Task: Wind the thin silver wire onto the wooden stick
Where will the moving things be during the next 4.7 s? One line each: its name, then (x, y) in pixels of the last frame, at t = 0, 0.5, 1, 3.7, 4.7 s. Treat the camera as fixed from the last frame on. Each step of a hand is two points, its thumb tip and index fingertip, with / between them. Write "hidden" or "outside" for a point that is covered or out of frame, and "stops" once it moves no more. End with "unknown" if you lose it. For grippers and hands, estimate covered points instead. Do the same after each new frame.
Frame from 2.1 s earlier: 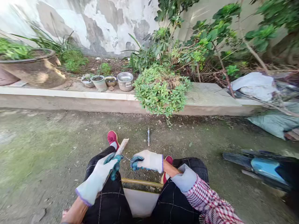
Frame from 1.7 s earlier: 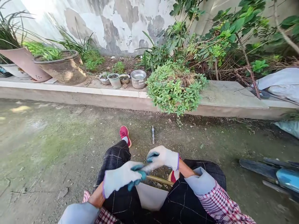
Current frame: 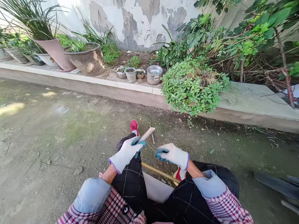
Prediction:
thick wooden stick: (143, 139) (154, 156) hidden (156, 166) (137, 134)
small stick spool of silver wire: (152, 136) (150, 136) (147, 140) (148, 146) (148, 146)
thin silver wire: (150, 147) hidden hidden (160, 157) (150, 143)
left hand: (145, 143)/(145, 145) (151, 156)/(152, 153) unknown
right hand: (158, 155)/(158, 158) (161, 154)/(159, 155) (163, 156)/(160, 157) (163, 151)/(160, 152) (160, 155)/(158, 156)

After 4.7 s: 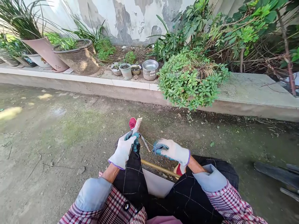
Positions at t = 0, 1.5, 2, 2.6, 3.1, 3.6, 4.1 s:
thick wooden stick: (134, 133) (153, 153) (145, 149) (139, 136) (154, 159) (137, 134) (152, 153)
small stick spool of silver wire: (145, 144) hidden (150, 153) (150, 157) (151, 158) (152, 158) (154, 163)
thin silver wire: (147, 141) hidden hidden (149, 141) (158, 152) (147, 141) hidden
left hand: (140, 135)/(137, 136) (153, 158)/(153, 157) (146, 153)/(146, 152) (144, 138)/(142, 140) (153, 164)/(154, 160) (142, 138)/(141, 137) (151, 158)/(151, 157)
right hand: (158, 152)/(156, 153) (160, 146)/(158, 147) (160, 152)/(157, 154) (157, 149)/(157, 152) (161, 147)/(159, 148) (157, 151)/(154, 153) (160, 146)/(158, 147)

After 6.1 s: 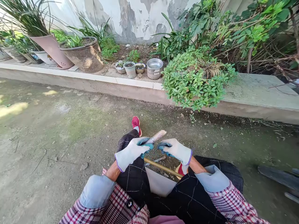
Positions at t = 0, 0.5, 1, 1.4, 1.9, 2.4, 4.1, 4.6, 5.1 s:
thick wooden stick: (150, 142) (147, 138) (144, 134) (155, 159) (145, 138) (156, 152) hidden (150, 147) (153, 150)
small stick spool of silver wire: (157, 161) (155, 160) (153, 160) (159, 161) (158, 164) (160, 162) (170, 161) (167, 157) (164, 153)
right hand: (162, 149)/(159, 150) (164, 151)/(159, 151) (160, 149)/(158, 152) (163, 147)/(161, 149) (159, 152)/(158, 155) (163, 147)/(161, 148) (163, 150)/(161, 151) (162, 155)/(159, 157) (162, 150)/(161, 151)

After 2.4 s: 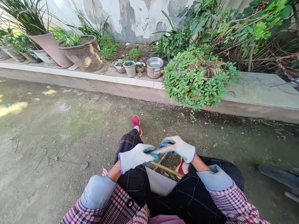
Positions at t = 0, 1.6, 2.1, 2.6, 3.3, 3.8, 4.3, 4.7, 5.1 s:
thick wooden stick: (156, 152) hidden (150, 146) (153, 150) (157, 156) (149, 144) (152, 146) (152, 145) (145, 135)
small stick spool of silver wire: (160, 162) (170, 161) (167, 157) (164, 153) (163, 156) (162, 158) (163, 157) stops
right hand: (163, 147)/(161, 148) (163, 149)/(161, 150) (162, 155)/(160, 156) (162, 149)/(161, 150) (163, 148)/(161, 149) (163, 154)/(160, 154) (161, 149)/(160, 150) (162, 151)/(160, 153) (161, 147)/(160, 149)

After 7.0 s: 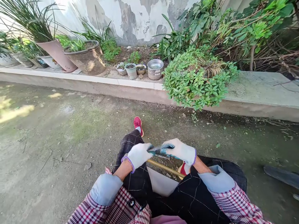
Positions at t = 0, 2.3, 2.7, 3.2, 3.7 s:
thick wooden stick: (150, 150) hidden hidden hidden (114, 128)
small stick spool of silver wire: hidden (218, 137) (205, 124) (178, 148) (200, 148)
thin silver wire: hidden (122, 118) (117, 124) hidden hidden
right hand: (165, 153)/(163, 154) (208, 117)/(207, 118) (204, 107)/(201, 106) (211, 82)/(207, 83) (192, 115)/(187, 109)

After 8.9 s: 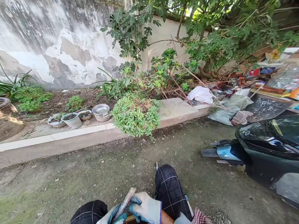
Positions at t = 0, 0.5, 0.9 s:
right hand: (132, 210)/(133, 212) (127, 205)/(134, 206) (130, 202)/(133, 204)

